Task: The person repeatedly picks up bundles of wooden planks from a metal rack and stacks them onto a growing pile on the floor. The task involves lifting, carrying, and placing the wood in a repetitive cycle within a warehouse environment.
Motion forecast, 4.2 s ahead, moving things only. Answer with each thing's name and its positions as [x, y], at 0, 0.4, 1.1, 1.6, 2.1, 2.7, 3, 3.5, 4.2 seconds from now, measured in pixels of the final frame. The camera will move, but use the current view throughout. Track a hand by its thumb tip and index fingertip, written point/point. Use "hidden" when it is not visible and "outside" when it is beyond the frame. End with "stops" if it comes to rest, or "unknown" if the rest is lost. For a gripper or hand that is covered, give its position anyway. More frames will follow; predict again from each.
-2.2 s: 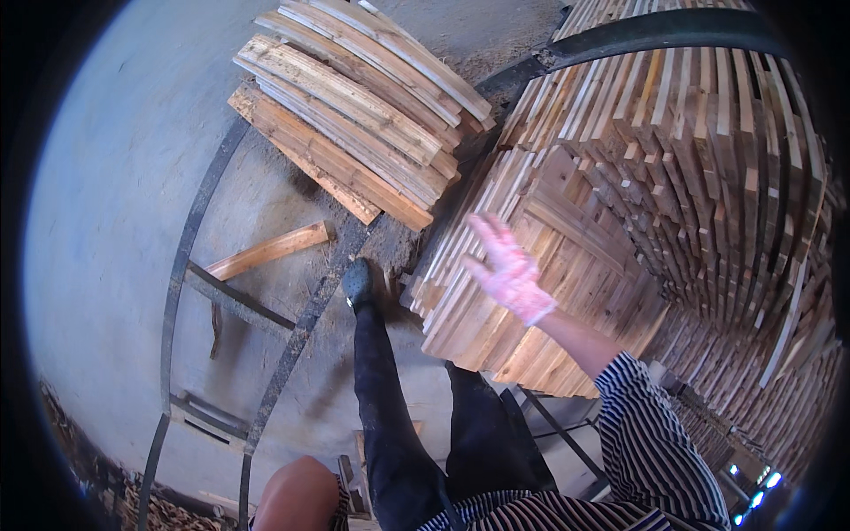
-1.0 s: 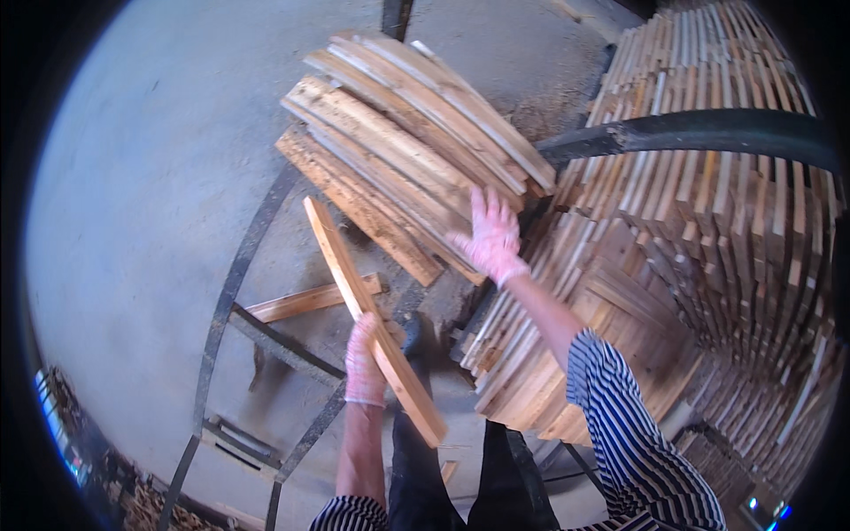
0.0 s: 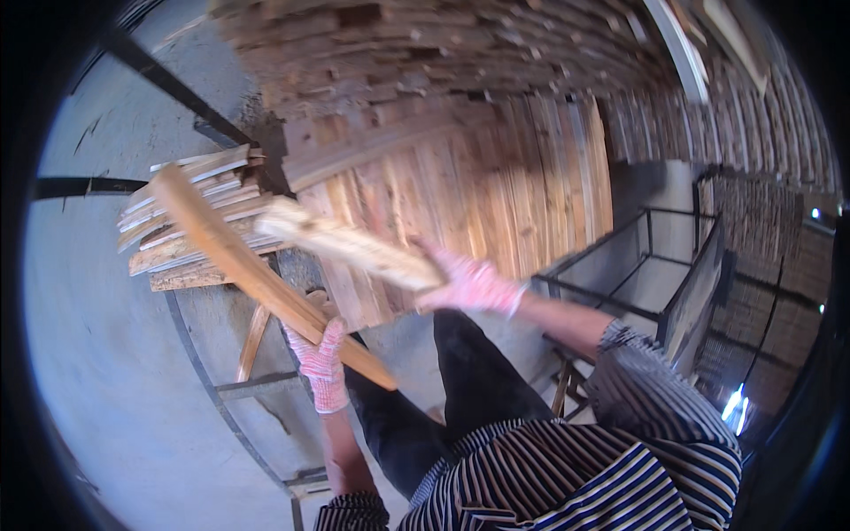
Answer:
orange-brown wooden plank: [272, 292] [402, 308] [414, 275] [409, 286] [423, 289] stops
pale wooden plank: [365, 252] [582, 232] [545, 237] [561, 238] stops
knotty tan wooden plank: hidden hidden hidden [198, 241] [194, 243] [175, 279] [189, 276] [335, 203] [540, 143]
light yellow wooden plank: hidden hidden hidden hidden hidden [214, 287] [183, 274] [210, 275] [210, 275]
left hand: [339, 322]/[301, 294] [406, 332]/[387, 295] [428, 288]/[416, 267] [431, 278]/[429, 264] [354, 323]/[328, 309] [222, 289]/[241, 282] [175, 290]/[198, 267] [308, 223]/[317, 205] [331, 174]/[315, 133]
right hand: [423, 307]/[417, 244] [585, 244]/[577, 216] [570, 239]/[565, 215] [423, 252]/[411, 209] [277, 249]/[285, 203] [268, 294]/[270, 263] [276, 324]/[287, 291] [406, 251]/[401, 207] [546, 143]/[539, 130]

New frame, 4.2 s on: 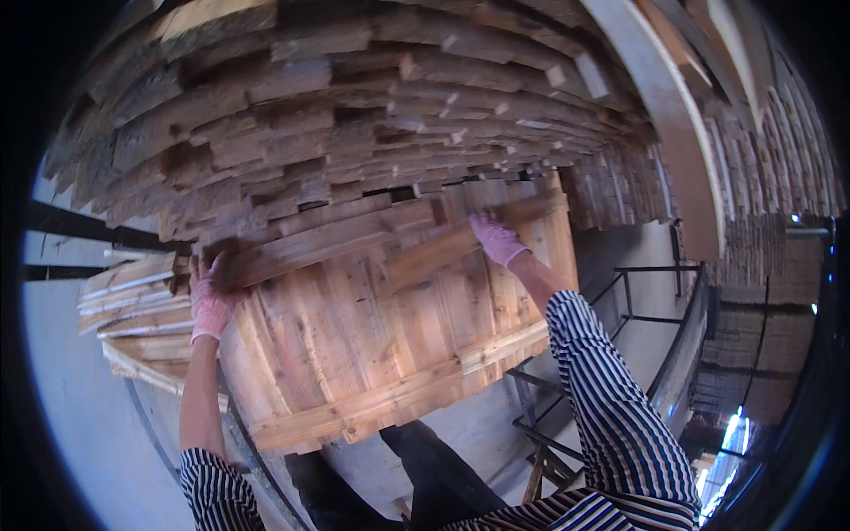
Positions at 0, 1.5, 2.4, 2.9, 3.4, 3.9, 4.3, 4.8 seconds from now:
knotty tan wooden plank: [475, 236] hidden hidden [482, 215] stops
light yellow wooden plank: [153, 372] [154, 389] [160, 477] hidden hidden hidden hidden hidden
thick bundle of wooden planks: [149, 348] [153, 379] [154, 471] [93, 431] [221, 356] [245, 390] [256, 394] [240, 371]
left hand: [242, 294]/[222, 248] [163, 385]/[175, 379] [168, 475]/[180, 447] [165, 465]/[156, 410] [254, 416]/[222, 349] [285, 385]/[242, 398] [280, 375]/[233, 375] [238, 365]/[217, 353]
right hand: [487, 230]/[479, 214] [189, 368]/[226, 352] [212, 508]/[216, 454] [205, 506]/[168, 393] [287, 439]/[267, 339] [379, 355]/[411, 322] [383, 334]/[409, 290] [268, 387]/[281, 344]

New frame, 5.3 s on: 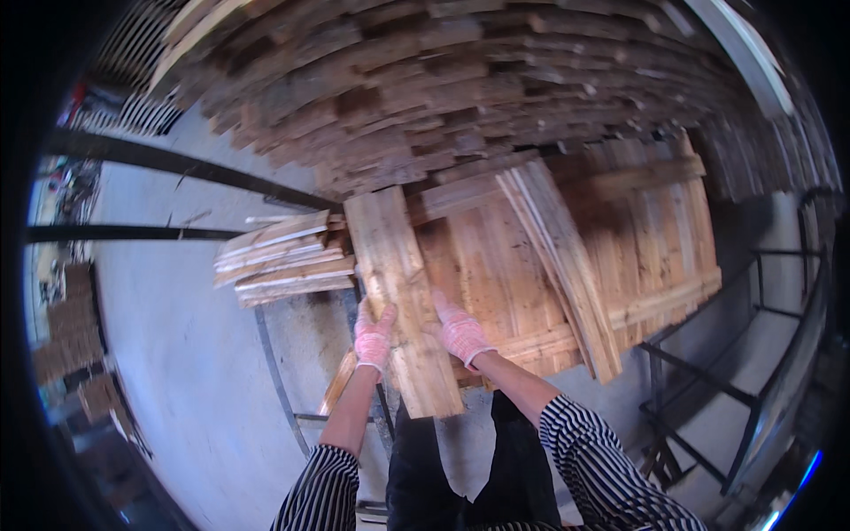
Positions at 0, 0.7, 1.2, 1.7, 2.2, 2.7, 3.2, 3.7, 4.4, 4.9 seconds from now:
thick bundle of wooden planks: [402, 299] [398, 304] [415, 299] [429, 290] [428, 296] stops
small bundle of wooden planks: [275, 239] [275, 239] [275, 239] [275, 239] [275, 239] [268, 243] [245, 271] [263, 294] [468, 317] [498, 296]
left hand: [401, 305]/[376, 293] [393, 277]/[379, 274] [389, 276]/[379, 280] [394, 281]/[384, 278] [388, 277]/[390, 275] [373, 317]/[368, 308] [248, 299]/[280, 294] [270, 329]/[282, 306] [455, 285]/[466, 278] [491, 255]/[501, 255]
right hand: [433, 326]/[446, 287] [465, 291]/[484, 251] [534, 276]/[555, 242] [531, 268]/[552, 238] [410, 281]/[427, 241] [315, 249]/[291, 229] [284, 294]/[280, 269] [320, 387]/[329, 300] [522, 297]/[554, 257] [512, 317]/[531, 271]

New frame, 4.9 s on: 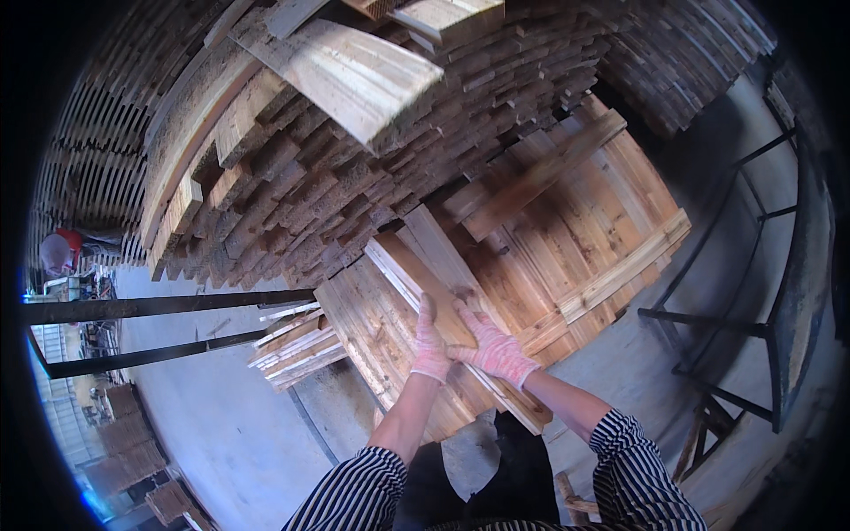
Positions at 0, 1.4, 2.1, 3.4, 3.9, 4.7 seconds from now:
small bundle of wooden planks: [454, 325] [499, 299] [474, 267] stops
bundle of orange wooden planks: [304, 348] [304, 348] [304, 348] [326, 348] [329, 361] [341, 368]
left hand: [422, 298]/[442, 292] [323, 93]/[421, 67] [346, 385]/[355, 379] [311, 354]/[321, 362] [302, 375]/[316, 370] [298, 386]/[318, 369]
right hand: [450, 344]/[462, 298] [492, 272]/[497, 240] [422, 356]/[425, 339] [335, 330]/[357, 309] [308, 342]/[342, 329] [299, 394]/[327, 384]

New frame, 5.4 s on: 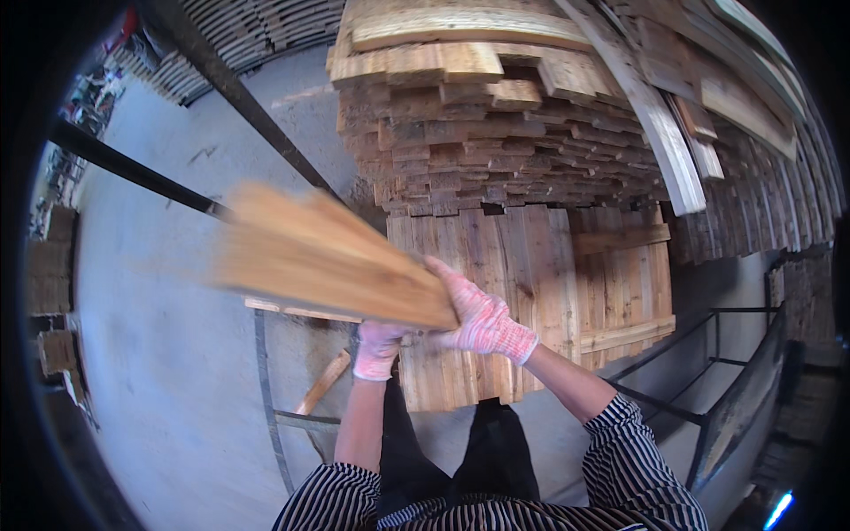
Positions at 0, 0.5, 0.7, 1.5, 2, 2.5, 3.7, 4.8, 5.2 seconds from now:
bundle of orange wooden planks: [343, 265] [504, 324] [527, 347] [561, 317] [588, 304] [577, 281] [597, 280] stops
bundle of tan wooden planks: [305, 291] [305, 291] [305, 291] [305, 291] [305, 291] [305, 291] [305, 291] [302, 322] [298, 284]
left hand: [400, 315]/[391, 282] [477, 307]/[481, 295] [509, 312]/[513, 309] [555, 277]/[558, 283] [593, 273]/[588, 282] [601, 271]/[591, 280] [341, 327]/[335, 339] [300, 316]/[317, 317] [306, 300]/[323, 287]
right hand: [426, 343]/[430, 257] [535, 362]/[548, 322] [589, 326]/[605, 303] [606, 298]/[617, 281] [618, 311]/[626, 289] [592, 319]/[602, 293] [500, 320]/[509, 293] [342, 378]/[368, 360] [426, 355]/[430, 309]

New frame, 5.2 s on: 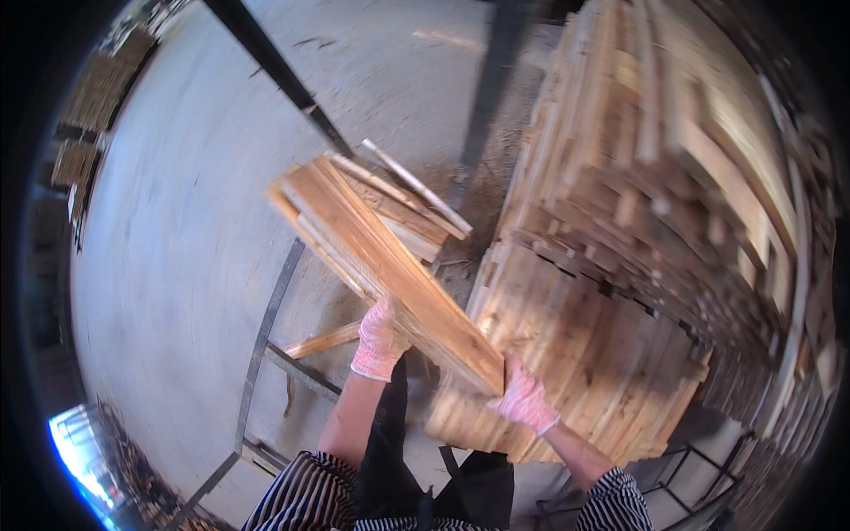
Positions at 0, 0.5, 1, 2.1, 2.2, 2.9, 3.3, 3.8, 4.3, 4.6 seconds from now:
bundle of tan wooden planks: [385, 272] [647, 367] [640, 434] [667, 425] [662, 421] [685, 415] [686, 415] [669, 398] hidden hidden
pair of thin pale wooden planks: [409, 191] [409, 191] [409, 191] [409, 191] [409, 191] [409, 191] [409, 191] [409, 191] [401, 184] [380, 210]
left hand: [386, 295]/[406, 280] [591, 405]/[588, 363] [627, 380]/[622, 381] [661, 374]/[649, 373] [663, 373]/[650, 373] [626, 431]/[653, 389] [647, 423]/[657, 386] [390, 343]/[371, 330] [372, 326]/[364, 317] [378, 282]/[386, 286]
right hand: [479, 401]/[502, 354] [551, 422]/[580, 363] [639, 427]/[652, 415] [663, 406]/[676, 396] [660, 409]/[676, 399] [669, 402]/[678, 394] [665, 408]/[682, 400] [448, 352]/[465, 313] [452, 237]/[469, 224] [421, 278]/[436, 276]

